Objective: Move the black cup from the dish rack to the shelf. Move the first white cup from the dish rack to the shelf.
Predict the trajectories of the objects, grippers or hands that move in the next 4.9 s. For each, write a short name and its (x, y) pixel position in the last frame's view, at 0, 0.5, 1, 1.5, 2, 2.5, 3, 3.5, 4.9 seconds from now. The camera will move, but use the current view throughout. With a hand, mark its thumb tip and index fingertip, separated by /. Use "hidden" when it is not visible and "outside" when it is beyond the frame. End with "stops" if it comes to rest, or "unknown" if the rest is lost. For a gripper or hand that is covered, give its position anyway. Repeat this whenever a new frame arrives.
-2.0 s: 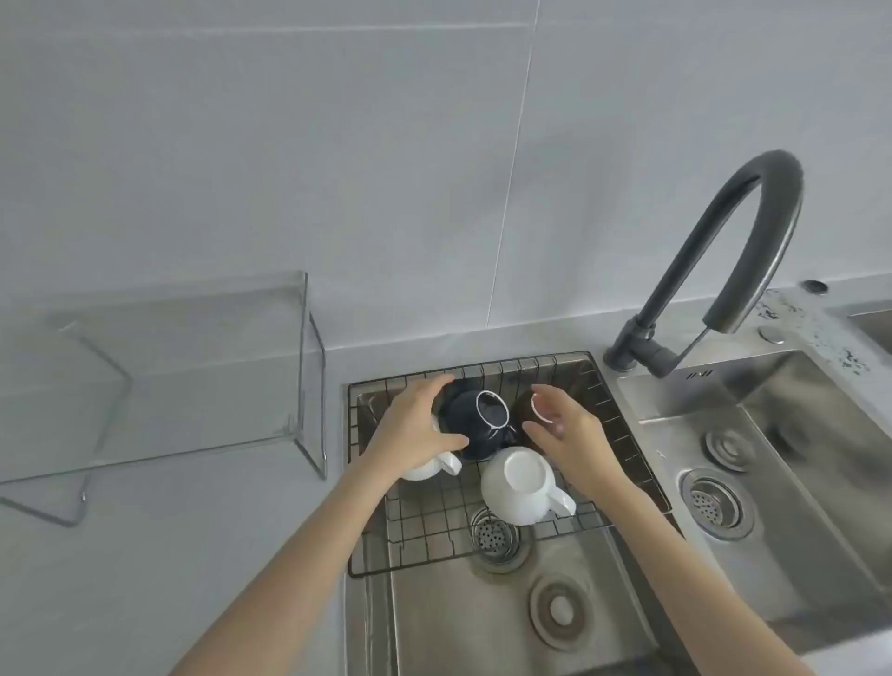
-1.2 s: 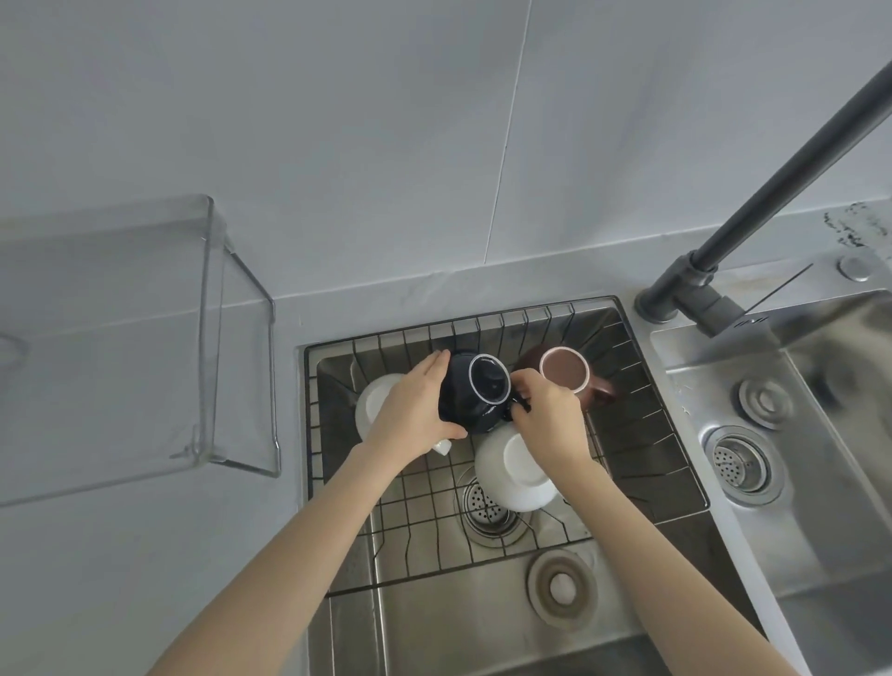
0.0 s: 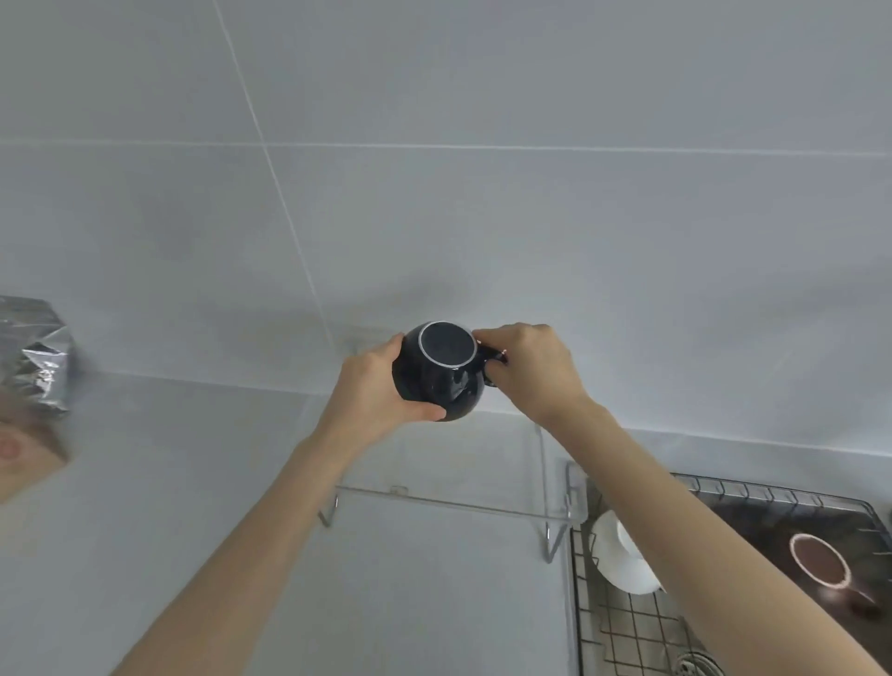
black cup: (440, 369) (379, 360) stops
white cup: (623, 553) (623, 553) (623, 553) (623, 553) (623, 553) (642, 549) (694, 509) (533, 376) (504, 372)
left hand: (447, 415)/(427, 341) (369, 396)/(367, 340) (368, 398)/(371, 336) (497, 396)/(478, 323) (679, 595)/(659, 520) (627, 573)/(624, 499) (700, 548)/(666, 460) (554, 410)/(506, 340) (620, 417)/(577, 350)
right hand: (505, 365)/(483, 364) (424, 350)/(409, 353) (420, 347)/(402, 351) (578, 374)/(566, 351) (707, 565)/(699, 543) (674, 582)/(666, 559) (737, 547)/(731, 525) (585, 387)/(576, 370) (680, 398)/(661, 363)

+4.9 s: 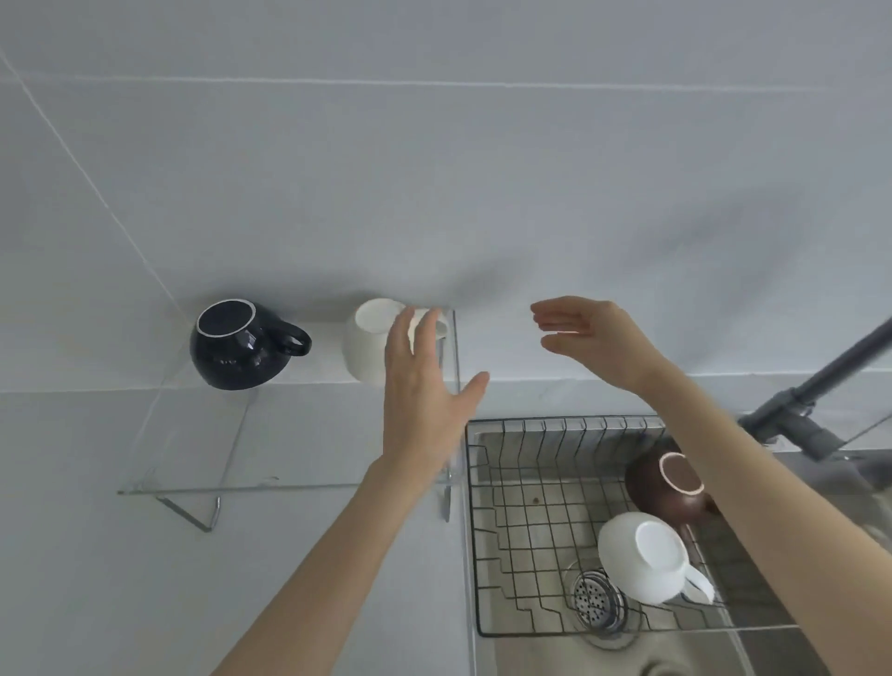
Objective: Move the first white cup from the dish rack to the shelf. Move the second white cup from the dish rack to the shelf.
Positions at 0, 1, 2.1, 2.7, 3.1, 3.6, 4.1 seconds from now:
white cup: (645, 556) (649, 553) (261, 403) (169, 439) (169, 435) (170, 437) (176, 442)
left hand: (486, 371)/(441, 307) (660, 595)/(633, 514) (260, 459)/(247, 356) (167, 487)/(166, 403) (170, 479)/(163, 395) (170, 481)/(154, 395) (209, 445)/(174, 344)
right hand: (546, 344)/(528, 311) (692, 589)/(697, 577) (307, 405)/(319, 399) (209, 436)/(213, 435) (211, 433)/(219, 430) (214, 433)/(225, 432) (273, 422)/(278, 376)

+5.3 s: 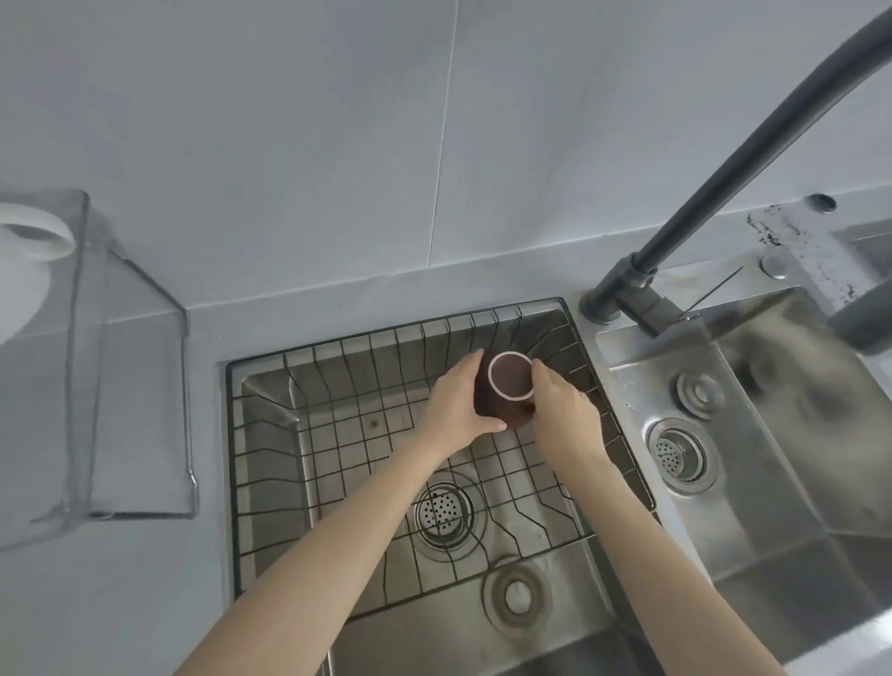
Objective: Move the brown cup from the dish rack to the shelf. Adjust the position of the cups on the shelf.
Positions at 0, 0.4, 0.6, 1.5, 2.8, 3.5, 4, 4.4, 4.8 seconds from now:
white cup: (17, 276) (17, 276) (17, 276) (17, 276) (17, 276) outside outside outside outside
brown cup: (507, 389) (504, 390) (491, 382) outside outside outside stops
left hand: (508, 429)/(479, 348) (507, 431)/(476, 351) (494, 426)/(459, 339) outside outside outside outside outside unknown
right hand: (543, 407)/(537, 363) (552, 396)/(525, 369) (546, 387)/(513, 347) outside (12, 433)/outside outside outside outside outside

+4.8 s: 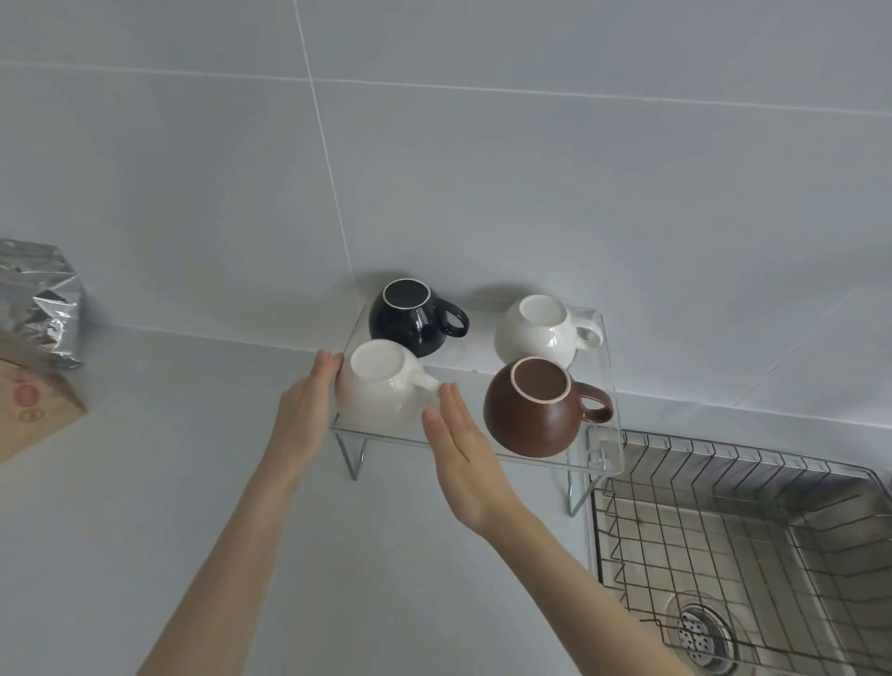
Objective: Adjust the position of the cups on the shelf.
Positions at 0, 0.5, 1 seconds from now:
left hand: (328, 350)/(359, 374) (317, 326)/(346, 340) (362, 278)/(381, 299)
right hand: (427, 408)/(444, 377) (439, 377)/(450, 355) (440, 334)/(462, 312)

